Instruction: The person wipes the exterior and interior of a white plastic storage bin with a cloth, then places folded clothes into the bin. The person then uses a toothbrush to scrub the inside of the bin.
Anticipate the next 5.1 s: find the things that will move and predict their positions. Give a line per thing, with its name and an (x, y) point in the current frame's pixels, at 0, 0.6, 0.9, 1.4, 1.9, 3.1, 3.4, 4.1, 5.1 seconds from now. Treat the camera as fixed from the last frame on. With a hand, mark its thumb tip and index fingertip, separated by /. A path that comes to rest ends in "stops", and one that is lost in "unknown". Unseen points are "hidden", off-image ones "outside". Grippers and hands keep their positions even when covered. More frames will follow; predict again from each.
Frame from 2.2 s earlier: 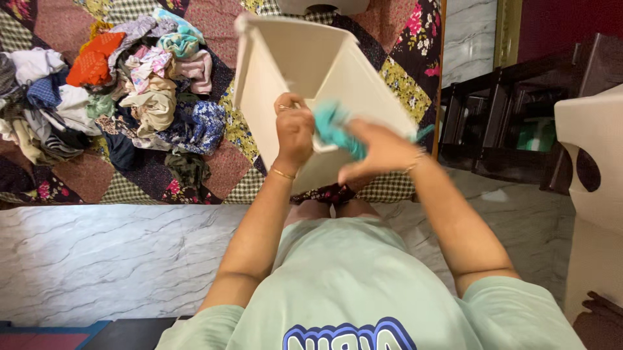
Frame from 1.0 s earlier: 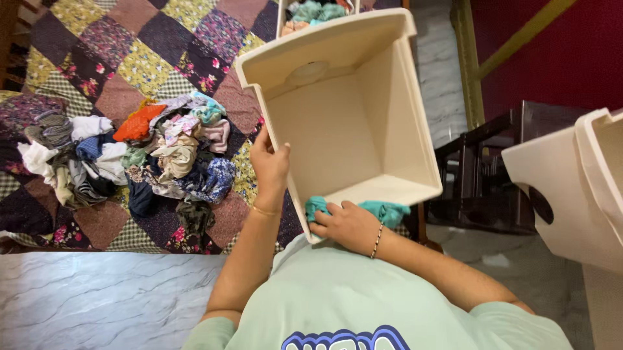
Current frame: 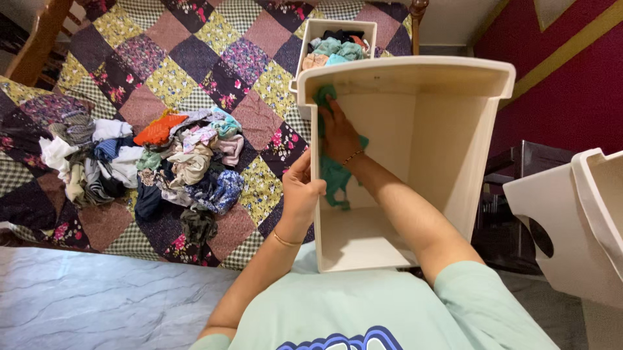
white plastic storage bin: (399, 160) (410, 173) (410, 175) (394, 176) (417, 179) (398, 183) (390, 188) (376, 185) (360, 185)
teal cleaning cloth: (333, 160) (348, 154) (366, 160) (378, 163) (354, 201) (379, 203) (353, 233) (351, 247) (317, 241)
left hand: (324, 185)/(319, 146) (330, 190)/(331, 150) (332, 187)/(329, 151) (331, 187)/(326, 152) (342, 194)/(343, 154) (349, 197)/(347, 161) (349, 196)/(348, 160) (331, 187)/(321, 156) (318, 164)/(320, 143)
right hand: (326, 125)/(326, 101) (331, 111)/(328, 92) (356, 128)/(351, 116) (395, 124)/(404, 108) (329, 165)/(337, 151) (387, 197)/(389, 180) (349, 245)/(353, 233) (352, 249)/(348, 238) (330, 266)/(314, 233)

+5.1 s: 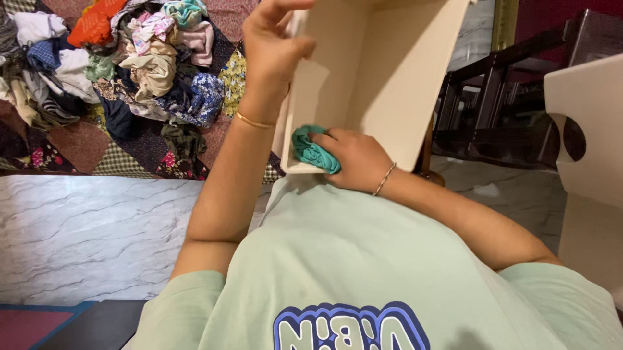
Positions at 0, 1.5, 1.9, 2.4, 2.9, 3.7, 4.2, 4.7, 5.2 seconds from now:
white plastic storage bin: (372, 73) (336, 30) (333, 38) (360, 26) (339, 32) (321, 26) (332, 31) (310, 35) (311, 28)
teal cleaning cloth: (315, 149) hidden hidden (377, 85) (429, 74) (381, 107) (407, 57) (341, 126) (366, 61)
left hand: (311, 41)/(312, 4) (319, 178)/(280, 135) (333, 132)/(299, 129) (360, 173)/(325, 162) (331, 173)/(303, 170) (343, 148)/(312, 153) (309, 179)/(295, 176) (288, 146)/(270, 160) (301, 149)/(284, 159)
right hand: (331, 177)/(311, 139) (317, 18)/outside (310, 72)/(330, 62) (341, 37)/(349, 16) (366, 58)/(376, 46) (312, 91)/(336, 69) (308, 94)/(312, 92) (307, 155)/(292, 147) (371, 89)/(364, 76)

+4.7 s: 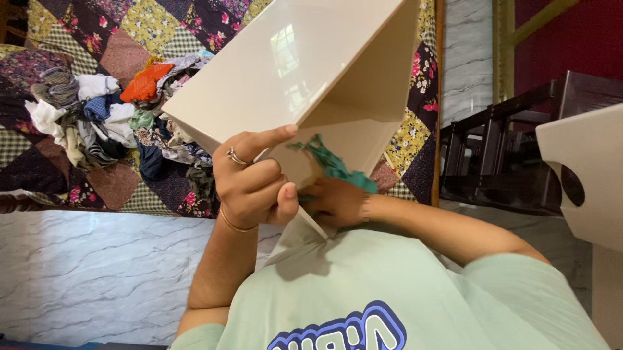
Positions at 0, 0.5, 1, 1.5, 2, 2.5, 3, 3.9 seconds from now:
white plastic storage bin: (307, 97) (306, 94) (311, 100) (299, 106) (293, 85) (342, 91) (317, 103) (348, 97)
teal cleaning cloth: (339, 170) (360, 118) (339, 188) (357, 136) (326, 147) (311, 156) (303, 193) (318, 171)
left hand: (289, 173)/(276, 187) (299, 173)/(286, 185) (293, 149)/(287, 160) (291, 137)/(277, 150) (259, 81)/(254, 58) (310, 167)/(287, 124) (259, 114)/(257, 106) (266, 106)/(274, 107)
right hand: (309, 196)/(296, 189) (365, 141)/(359, 130) (354, 207)/(339, 200) (378, 175)/(357, 146) (337, 165)/(328, 157) (299, 107)/(308, 105) (307, 191)/(300, 178) (302, 169)/(291, 125)

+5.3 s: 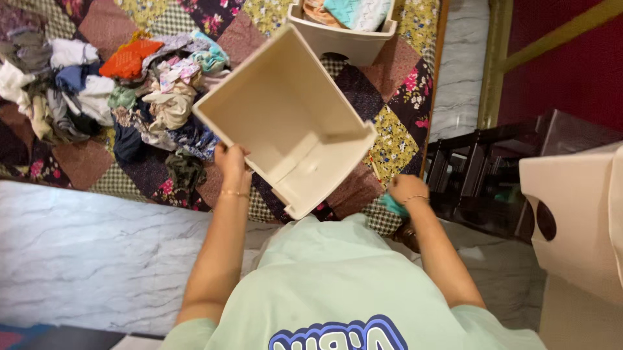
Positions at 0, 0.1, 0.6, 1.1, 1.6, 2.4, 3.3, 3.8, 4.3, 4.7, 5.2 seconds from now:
white plastic storage bin: (284, 122) (296, 136) (307, 173) (305, 172) (314, 157) stops
teal cleaning cloth: (393, 204) (402, 193) (395, 163) (391, 141) stops
bundle of orange, yellow and patterned clothes: (164, 83) (164, 83) (164, 83) (164, 83) (164, 83) (164, 83) (159, 84) (169, 78) (181, 81) (181, 83) (172, 69)
olive patterned garment: (185, 170) (185, 170) (185, 170) (185, 170) (185, 170) (185, 170) (125, 121) (156, 101) (159, 111) (159, 119) (155, 129)
small pink floral cloth: (175, 72) (175, 72) (175, 72) (175, 72) (175, 72) (175, 72) (175, 72) (175, 72) (175, 72) (198, 75) (249, 116)
left hand: (244, 149)/(234, 137) (250, 146)/(245, 134) (275, 181)/(264, 163) (268, 214)/(264, 212) (269, 212)/(268, 203) (193, 200)/(193, 206) (131, 141)/(121, 131) (175, 102)/(165, 96) (171, 114)/(173, 120) (171, 126)/(172, 125) (169, 145)/(160, 123)
right hand: (388, 184)/(394, 184) (399, 175)/(403, 176) (411, 149)/(412, 146) (351, 181)/(361, 169) (354, 185)/(356, 177) (233, 181)/(231, 160) (196, 94)/(233, 79) (209, 110)/(239, 96) (257, 89)/(278, 85) (246, 110)/(245, 117) (252, 128)/(252, 136)

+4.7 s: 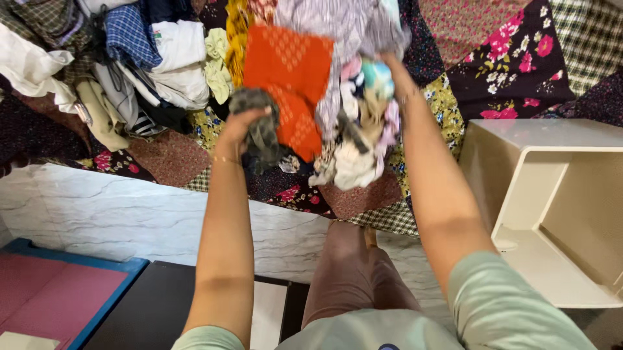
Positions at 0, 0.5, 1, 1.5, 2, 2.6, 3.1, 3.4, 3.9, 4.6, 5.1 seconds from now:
bundle of orange, yellow and patterned clothes: (316, 92) (333, 117) (519, 289) (540, 270) (498, 232) (542, 207) stops
olive patterned garment: (257, 122) (284, 212) outside (508, 312) (524, 253) (552, 270) (552, 270) (552, 270) (552, 270) hidden hidden
folded pink and white cloth: hidden (222, 106) (310, 321) (475, 287) (448, 237) (522, 253) (521, 237) (567, 246) (562, 222) stops
small pink floral cloth: (389, 126) (471, 206) (552, 284) outside outside (609, 261) (595, 235) (544, 294) (548, 306) stops
navy garment: hidden hidden hidden (438, 303) (465, 306) (465, 306) (465, 306) (465, 306) (464, 306) (574, 244) (527, 246)
blue garment with white flowers: (341, 167) (341, 167) (341, 167) (341, 167) (341, 167) (341, 167) (341, 167) (341, 167) (341, 167) (417, 189) (418, 224)
left hand: (268, 112)/(264, 100) (296, 206)/(271, 152) outside (486, 313)/(479, 259) (436, 273)/(456, 223) (491, 268)/(476, 233) (468, 229)/(455, 207) (540, 268)/(541, 219) (500, 217)/(497, 193) (428, 220)/(426, 220) (454, 276)/(448, 271)
right hand: (380, 56)/(370, 61) (400, 112)/(389, 114) (530, 202)/(507, 188) (546, 265)/(577, 236) (462, 265)/(482, 215) (591, 254)/(604, 241) (579, 229)/(592, 229) (541, 292)/(545, 289) (461, 325)/(464, 296) (581, 270)/(597, 268) (497, 247)/(529, 211)

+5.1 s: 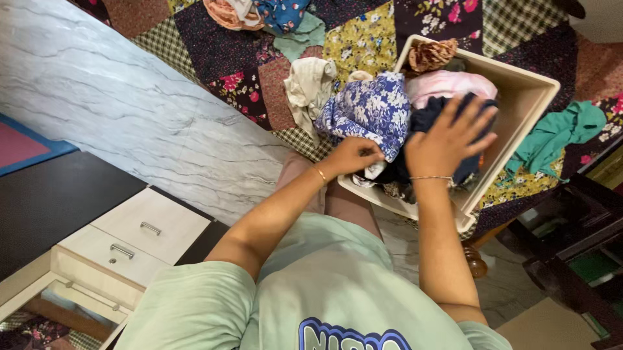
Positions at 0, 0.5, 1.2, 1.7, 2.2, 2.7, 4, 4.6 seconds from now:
navy garment: (443, 136) (482, 147) (482, 147) (482, 147) (482, 147) (482, 147) hidden hidden
blue garment with white flowers: (368, 112) (402, 130) stops
cream cloth: (309, 90) (332, 94) (345, 96) (350, 98) (373, 114) (353, 105) (507, 111) (475, 104)
teal-blue floral garment bundle: (277, 14) (277, 14) outside (351, 2) (362, 41) (354, 52) (537, 94) (471, 81)
left hand: (380, 158)/(377, 158) (306, 54)/(268, 40) (318, 12)/outside unknown
right hand: (421, 136)/(454, 104) (309, 126)/(340, 91) (312, 102)/(357, 84) (334, 106)/(355, 92) (368, 129)/(384, 107) (357, 112)/(367, 95) (426, 157)/(476, 123) (445, 113)/(467, 114)

